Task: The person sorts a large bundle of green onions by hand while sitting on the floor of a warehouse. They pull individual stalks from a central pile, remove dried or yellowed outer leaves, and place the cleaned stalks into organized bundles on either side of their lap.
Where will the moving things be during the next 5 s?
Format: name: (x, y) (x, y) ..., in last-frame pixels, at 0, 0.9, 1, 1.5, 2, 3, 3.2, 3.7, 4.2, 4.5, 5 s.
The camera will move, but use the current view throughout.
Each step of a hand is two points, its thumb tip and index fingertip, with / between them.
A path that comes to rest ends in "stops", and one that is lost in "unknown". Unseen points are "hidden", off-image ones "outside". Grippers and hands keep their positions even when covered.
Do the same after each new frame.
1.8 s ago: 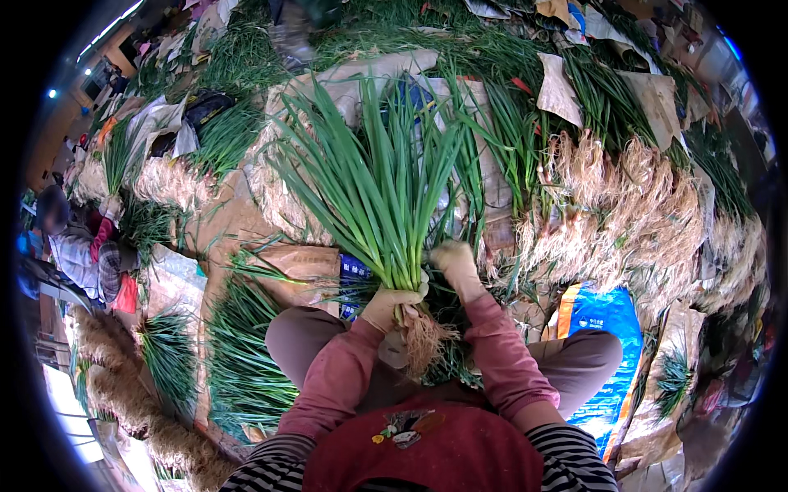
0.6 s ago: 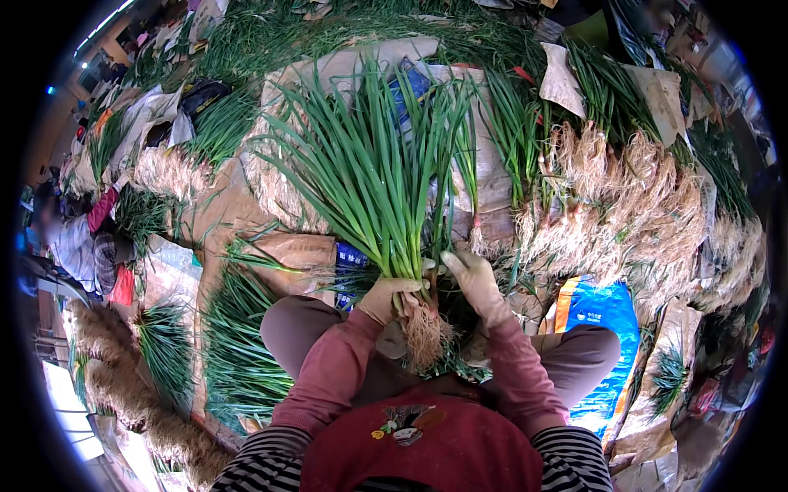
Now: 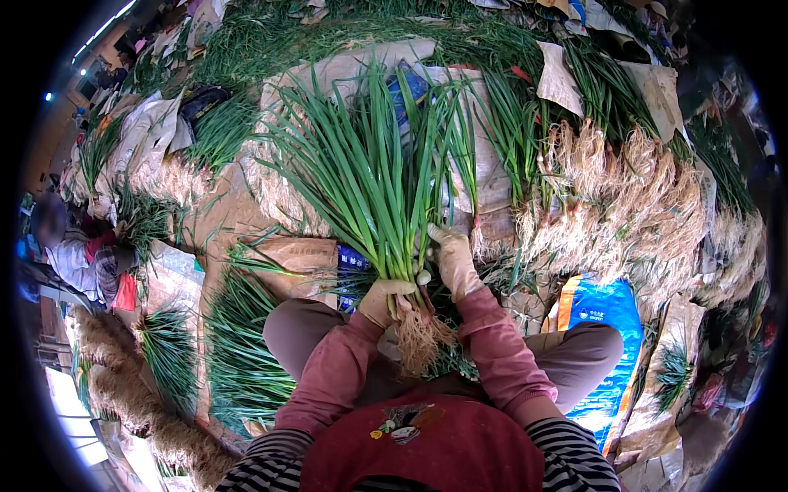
large bunch of green onions: (382, 212) (383, 211) (384, 210) (391, 210) (386, 209) (367, 190) (368, 194) (384, 201) (382, 200) (390, 207) (394, 206)
single green onion stalk: (469, 182) (445, 226) (446, 225) (445, 224) hidden hidden hidden hidden hidden hidden hidden
single green onion stalk: hidden hidden hidden hidden hidden (520, 159) (515, 165) (451, 207) hidden hidden hidden
single green onion stalk: hidden hidden hidden hidden hidden hidden hidden hidden (524, 163) (463, 218) (457, 214)
left hand: (405, 288)/(420, 270) (411, 281)/(430, 270) (412, 281)/(431, 274) (418, 289)/(428, 269) (408, 292)/(427, 264) (402, 280)/(413, 254) (403, 280)/(413, 255) (418, 277)/(434, 249) (415, 280)/(430, 253) (417, 282)/(435, 261) (419, 283)/(433, 277)
right hand: (431, 225)/(424, 228) (444, 277)/(446, 278) (447, 246)/(448, 252) (438, 237)/(431, 243) (468, 255)/(478, 252) (534, 177)/(534, 179) (508, 206)/(511, 205) (462, 272)/(466, 265) (524, 195)/(534, 200) (460, 274)/(469, 267) (442, 247)/(445, 258)

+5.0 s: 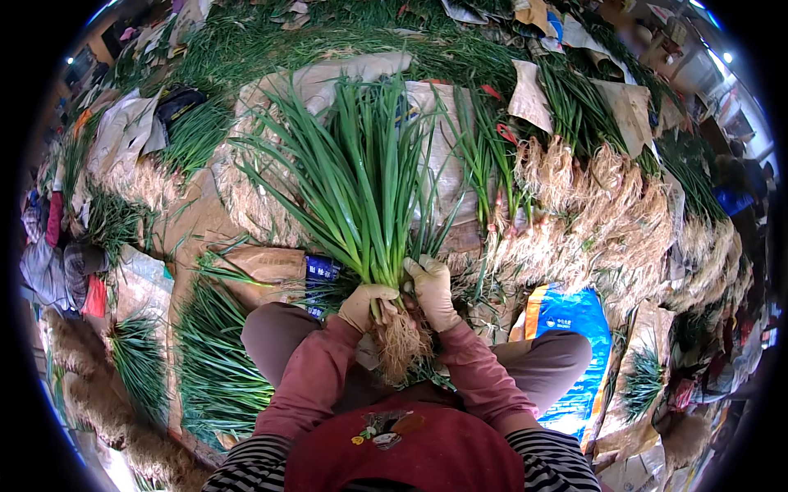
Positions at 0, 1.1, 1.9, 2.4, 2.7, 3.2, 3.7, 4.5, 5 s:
large bunch of green onions: (363, 219) (366, 216) (379, 224) (376, 225) (376, 225) (367, 217) (371, 216) (383, 225) (385, 229)
red plastic string: (507, 133) (507, 133) (507, 133) (507, 133) (507, 133) (507, 133) (507, 133) (506, 184) (514, 183)
single green onion stalk: (481, 187) (481, 187) (426, 234) (423, 236) hidden hidden hidden hidden hidden
single green onion stalk: hidden (509, 179) (509, 179) (509, 179) (509, 179) (509, 179) (507, 178) (459, 252) (453, 242)
left hand: (388, 294)/(401, 289) (394, 293)/(414, 284) (399, 290)/(422, 285) (398, 299)/(418, 294) (387, 304)/(411, 277) (392, 290)/(409, 264) (394, 293)/(414, 269) (396, 296)/(420, 282) (396, 299)/(419, 289)
right hand: (409, 260)/(413, 270) (417, 257)/(416, 269) (440, 264)/(436, 280) (422, 278)/(419, 275) (434, 280)/(437, 277) (509, 226)/(516, 225) (502, 219)/(508, 224) (435, 302)/(428, 301) (439, 268)/(435, 275)

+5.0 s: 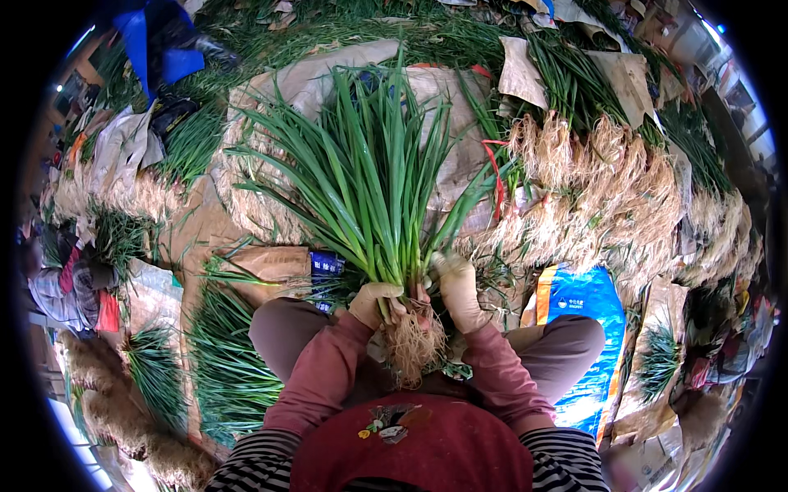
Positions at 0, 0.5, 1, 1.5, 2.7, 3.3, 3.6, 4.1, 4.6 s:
large bunch of green onions: (379, 219) (379, 218) (351, 199) (365, 220) (365, 225) (371, 225) (382, 217) (370, 214) (371, 221)
red plastic string: (495, 166) (495, 166) (495, 166) (495, 166) (462, 158) (471, 148) (491, 137) (473, 112) (461, 144)
single green onion stalk: (513, 176) (513, 176) (519, 165) (455, 231) hidden hidden hidden hidden hidden
single green onion stalk: hidden hidden hidden hidden (445, 231) (423, 220) (430, 212) hidden hidden
single green onion stalk: hidden hidden hidden hidden (505, 160) (505, 160) (505, 160) (514, 152) (439, 220)
left hand: (396, 290)/(420, 278) (391, 292)/(416, 277) (361, 308)/(390, 280) (388, 294)/(417, 267) (381, 302)/(412, 277) (381, 300)/(414, 299) (383, 300)/(419, 285) (383, 297)/(418, 265) (382, 297)/(422, 273)
right hand: (439, 254)/(436, 262) (420, 272)/(428, 269) (518, 193)/(525, 192) (437, 276)/(434, 280) (445, 292)/(451, 288) (437, 243)/(428, 255) (413, 275)/(416, 273) (500, 178)/(509, 178) (437, 249)/(434, 250)

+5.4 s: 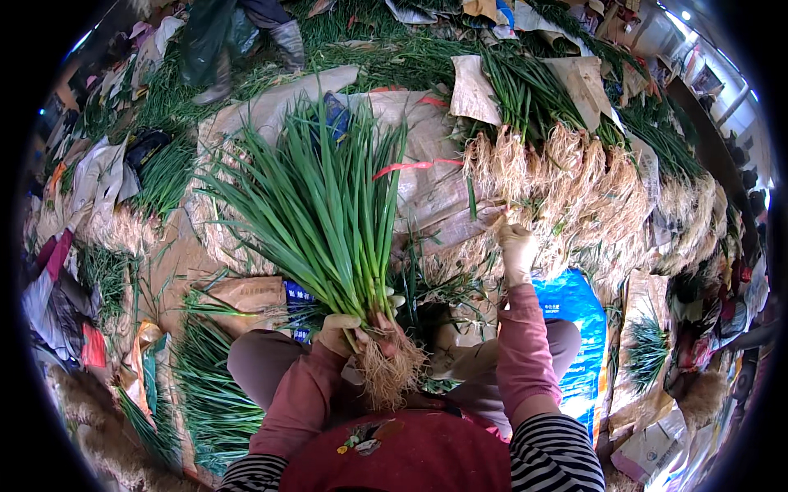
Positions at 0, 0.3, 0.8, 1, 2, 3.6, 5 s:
large bunch of green onions: (335, 244) (338, 240) (329, 243) (329, 244) (333, 215) (318, 225) (290, 231)
red plastic string: (416, 165) (429, 164) (366, 185) (362, 188) (364, 279) stops
left hand: (354, 322)/(385, 291) (355, 323)/(389, 290) (350, 326)/(385, 299) (357, 324)/(387, 307) (389, 321)/(395, 306) (376, 330)/(378, 317) (360, 311)/(350, 295)
right hand: (501, 224)/(504, 235) (504, 216)/(512, 221) (386, 300)/(382, 310) (386, 301)/(386, 306) (424, 312)/(414, 311) (402, 119)/(381, 99) (472, 239)/(464, 226)

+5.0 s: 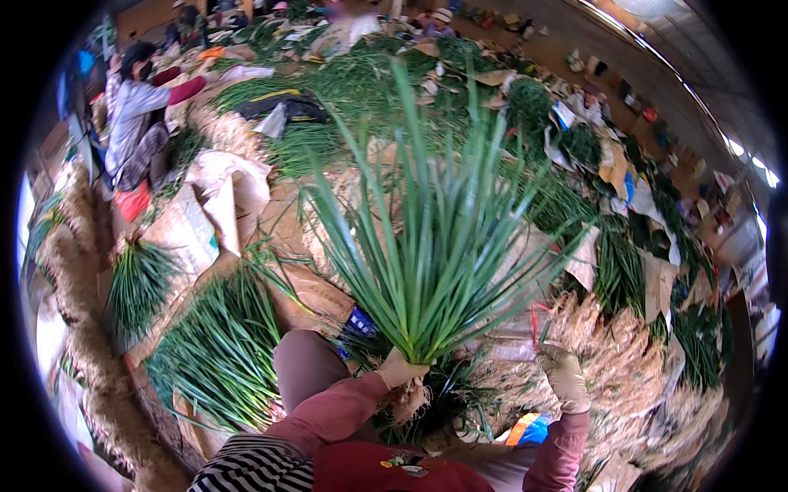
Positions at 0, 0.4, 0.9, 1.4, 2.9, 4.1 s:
large bunch of green onions: (421, 277) (431, 277) (434, 281) (437, 276) stops
left hand: (430, 366)/(431, 350) (428, 367)/(430, 351) (429, 371)/(430, 358) (427, 368)/(432, 356) (419, 373)/(422, 367) (410, 387)/(424, 374)
right hand: (543, 359)/(541, 348) (557, 310)/(549, 294) (498, 235)/(497, 236) (605, 322)/(597, 314) (634, 299)/(650, 270) (681, 303)/(675, 293)

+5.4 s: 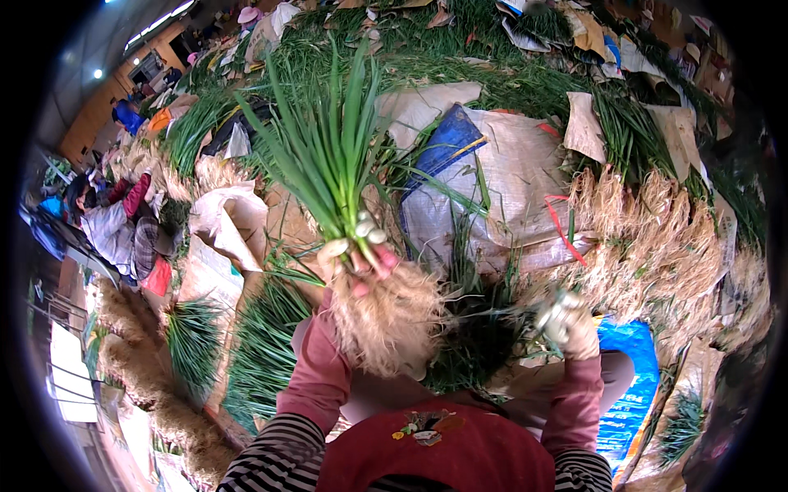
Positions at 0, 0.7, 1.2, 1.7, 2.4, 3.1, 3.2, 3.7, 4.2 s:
large bunch of green onions: (339, 203) (304, 232) (278, 230) (274, 237) (230, 280) (270, 392) (291, 396) (297, 412) (298, 398)
left hand: (340, 246)/(369, 217) (291, 316)/(309, 291) (285, 321)/(305, 300) (274, 339)/(292, 322) (244, 329)/(261, 313) (304, 395)/(310, 394) (332, 397)/(336, 397) (338, 417)/(343, 415) (341, 410)/(343, 409)
right hand: (545, 310)/(537, 312) (385, 233)/(386, 235) (451, 221)/(469, 182) (373, 247)/(370, 227) (479, 296)/(483, 290) (519, 315)/(518, 309) (521, 316)/(520, 310) (504, 330)/(504, 322) (506, 339)/(509, 334)

